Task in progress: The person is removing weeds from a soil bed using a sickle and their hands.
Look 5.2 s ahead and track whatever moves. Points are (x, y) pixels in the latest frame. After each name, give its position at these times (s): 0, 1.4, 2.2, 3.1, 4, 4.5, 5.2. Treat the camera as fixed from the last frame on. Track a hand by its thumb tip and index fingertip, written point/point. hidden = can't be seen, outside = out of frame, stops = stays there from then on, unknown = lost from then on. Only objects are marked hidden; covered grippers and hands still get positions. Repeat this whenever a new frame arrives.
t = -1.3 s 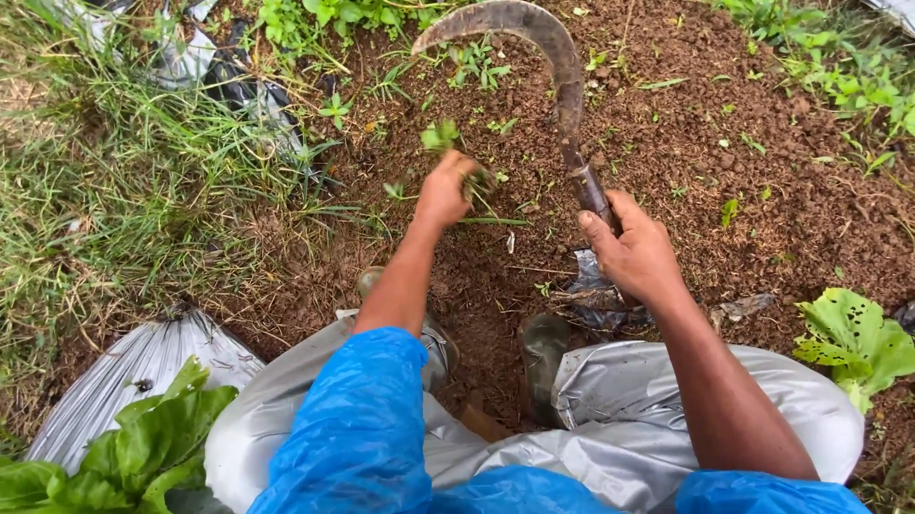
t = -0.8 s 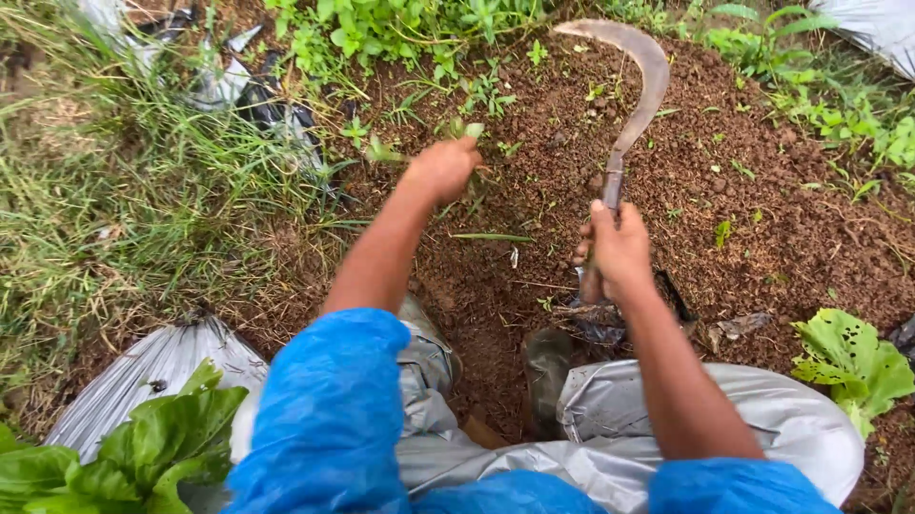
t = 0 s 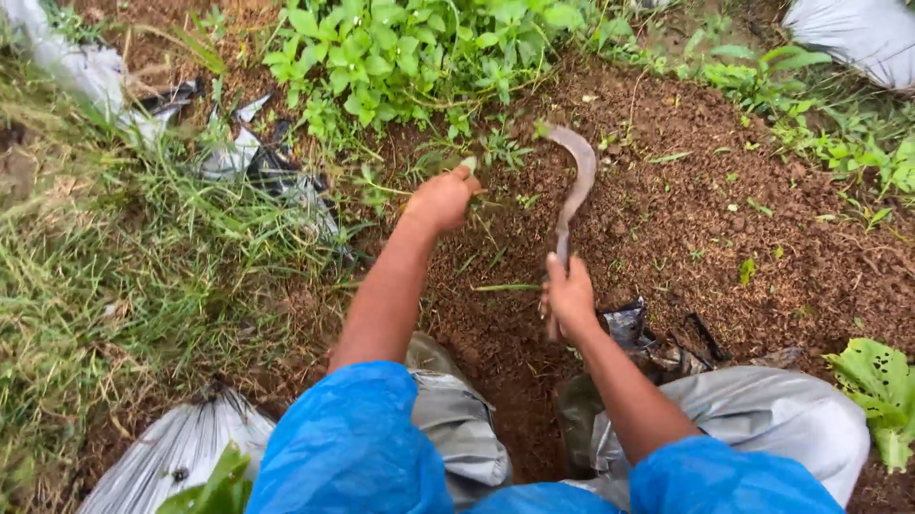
curved metal sickle: (570, 208) (597, 220) (584, 246) (586, 228) (538, 251) (501, 270) (490, 239)
bunch of green weeds: (466, 180) (471, 175) (469, 180) (444, 208) (429, 237) (434, 237) (425, 225)
left hand: (447, 205)/(473, 197) (449, 199)/(469, 189) (453, 192)/(468, 186) (422, 213)/(442, 202) (403, 249)/(417, 238) (401, 252)/(414, 241) (392, 233)/(399, 226)
right hand: (554, 257)/(550, 272) (576, 274)/(570, 287) (555, 306)/(550, 314) (561, 276)/(556, 285) (527, 303)/(527, 316) (503, 324)/(506, 331) (493, 292)/(496, 303)

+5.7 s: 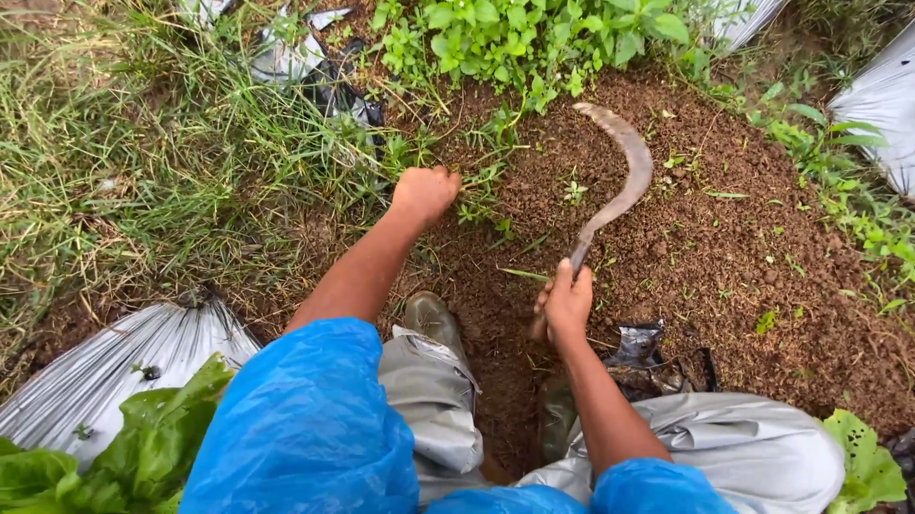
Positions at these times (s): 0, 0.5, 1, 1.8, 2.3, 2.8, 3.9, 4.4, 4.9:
curved metal sickle: (600, 218) (525, 217) (539, 225) (550, 203) (503, 210) (502, 204) (459, 134) (486, 140) (589, 153)
bunch of green weeds: (469, 190) (463, 187) (455, 183) (450, 182) (438, 172) (433, 173) (417, 167) (420, 163) (448, 164)
left hand: (438, 191)/(444, 188) (434, 192)/(439, 190) (428, 194)/(432, 190) (421, 192)/(424, 190) (413, 187)/(417, 182) (409, 186)/(414, 177) (401, 193)/(405, 185) (401, 194)/(405, 192) (412, 194)/(422, 178)
right hand: (568, 263)/(560, 273) (515, 262)/(512, 276) (524, 277)/(519, 290) (528, 250)/(522, 261) (497, 266)/(495, 278) (496, 263)/(494, 271) (453, 198)/(463, 207) (494, 209)/(499, 215) (588, 224)/(590, 231)

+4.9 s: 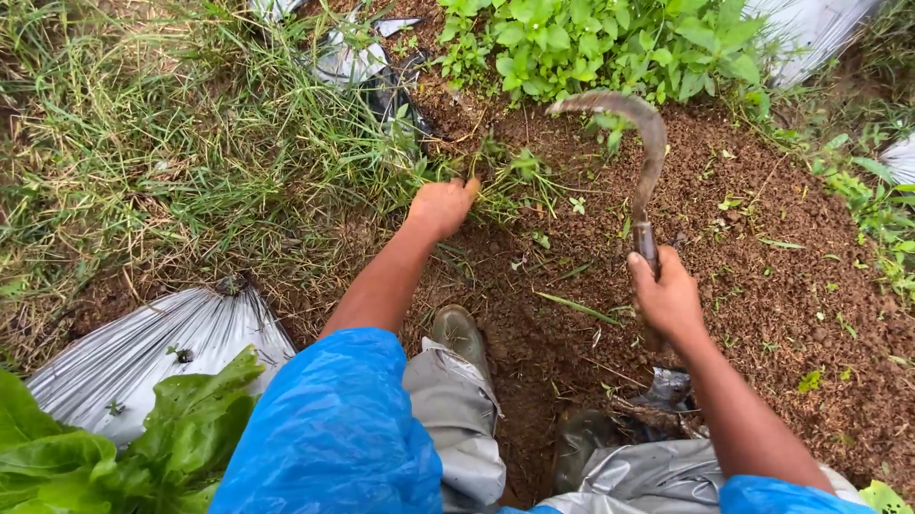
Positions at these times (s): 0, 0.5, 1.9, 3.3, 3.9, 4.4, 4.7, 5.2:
curved metal sickle: (643, 190) (643, 219) (624, 200) (691, 197) (676, 197) (668, 198) (679, 202) (732, 207)
bunch of green weeds: (493, 183) (513, 178) (470, 152) (549, 258) (509, 156) (521, 178) (552, 191) (561, 163)
left hand: (454, 209)/(465, 194) (498, 184)/(548, 167) (447, 172)/(446, 149) (531, 257)/(576, 238) (475, 167)/(490, 128) (489, 195)/(499, 184) (529, 211)/(540, 190) (560, 167)/(588, 160)
right hand: (634, 262)/(635, 268) (641, 285)/(636, 292) (627, 270)/(621, 276) (683, 268)/(671, 269) (669, 269)/(659, 269) (659, 271)/(649, 272) (668, 274)/(659, 275) (675, 281)/(676, 261)

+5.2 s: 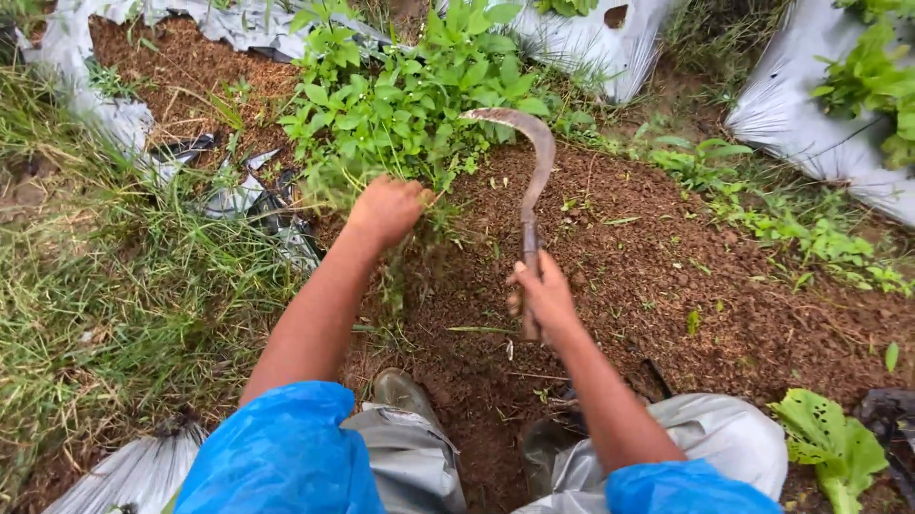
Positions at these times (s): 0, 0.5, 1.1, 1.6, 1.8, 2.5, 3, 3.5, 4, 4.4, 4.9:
curved metal sickle: (532, 196) (538, 255) (503, 191) (494, 201) (503, 192) (512, 209) (517, 227) (507, 240) (515, 245) (448, 274) (511, 257)
bunch of green weeds: (400, 207) (381, 223) (383, 216) (393, 219) (393, 221) (389, 218) (391, 219) (393, 215) (394, 214) (395, 214) (391, 226)
left hand: (398, 210)/(423, 198) (398, 239)/(401, 231) (393, 231)/(402, 215) (399, 245)/(406, 216) (394, 248)/(404, 225) (391, 231)/(404, 225) (389, 229)/(405, 219) (389, 228)/(404, 216) (384, 229)/(401, 216) (393, 231)/(425, 205) (394, 236)/(400, 230)
right hand: (516, 265)/(519, 250) (517, 311)/(513, 311) (487, 232)/(484, 238) (480, 249)/(477, 259) (489, 236)/(483, 246) (487, 260)/(484, 269) (492, 276)/(486, 285) (489, 292)/(485, 302) (502, 301)/(497, 309) (456, 336)/(454, 342) (497, 316)/(492, 325)

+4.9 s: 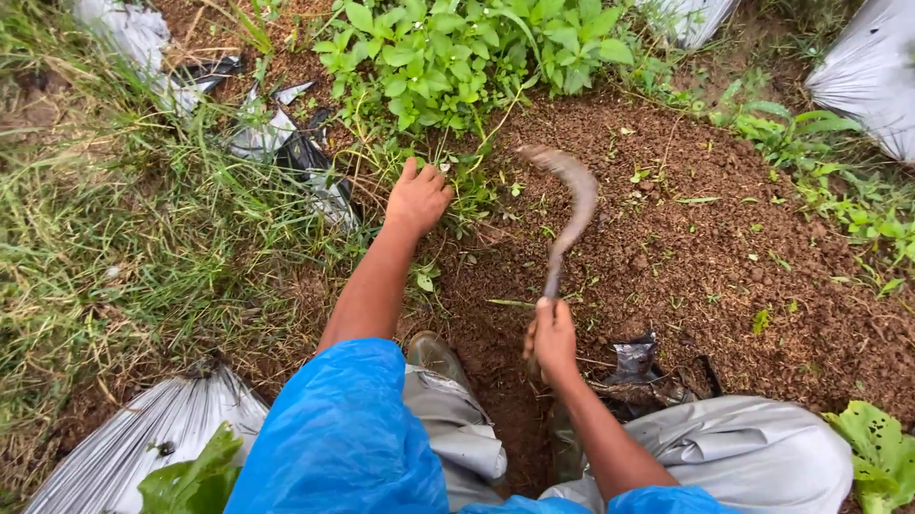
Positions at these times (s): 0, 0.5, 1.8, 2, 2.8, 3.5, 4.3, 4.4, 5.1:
curved metal sickle: (566, 238) (518, 236) (547, 183) (522, 193) (507, 146) (501, 215) (538, 196) (525, 193) (535, 223)
bunch of green weeds: (433, 190) (426, 187) (402, 184) (406, 179) (401, 177) (399, 177) (402, 174) (403, 173) (408, 181)
left hand: (436, 202)/(442, 195) (416, 211)/(453, 190) (396, 192)/(401, 186) (397, 193)/(404, 185) (398, 187)/(401, 182) (403, 179)/(405, 177) (398, 186)/(406, 175) (398, 185)/(404, 176) (416, 197)/(474, 163)
right hand: (543, 302)/(536, 309) (512, 300)/(507, 308) (514, 232)/(504, 241) (502, 248)/(495, 258) (489, 182)/(480, 193) (491, 278)/(487, 286) (517, 260)/(508, 266) (509, 258)/(501, 263) (528, 290)/(520, 294)

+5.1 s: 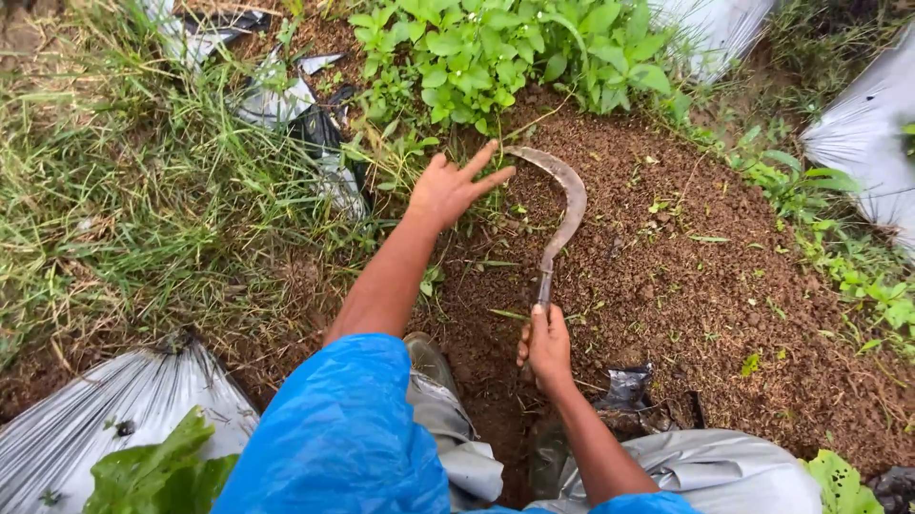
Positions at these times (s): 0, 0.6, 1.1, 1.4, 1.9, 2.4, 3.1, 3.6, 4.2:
curved metal sickle: (558, 241) (516, 183) (504, 230) (507, 213) (494, 224) (506, 208) (522, 185) (512, 180) (534, 179)
bunch of green weeds: (436, 178) (418, 168) (408, 169) (408, 171) (408, 169) (405, 167) (405, 168) (402, 166) (395, 168)
leafy weed sprig: hidden hidden hidden hidden hidden hidden (503, 98) (503, 92) (495, 142)
left hand: (441, 196)/(507, 171) (422, 170)/(427, 169) (409, 167)/(411, 169) (404, 169)/(407, 168) (402, 169)/(407, 167) (398, 169)/(403, 167) (395, 168)/(401, 165) (393, 171)/(398, 167) (385, 175)/(389, 169)
right hand: (541, 308)/(532, 311) (497, 242)/(488, 249) (489, 291)/(481, 301) (490, 273)/(481, 280) (489, 286)/(481, 294) (496, 270)/(486, 280) (500, 241)/(492, 254) (494, 237)/(486, 246) (515, 234)/(505, 244)

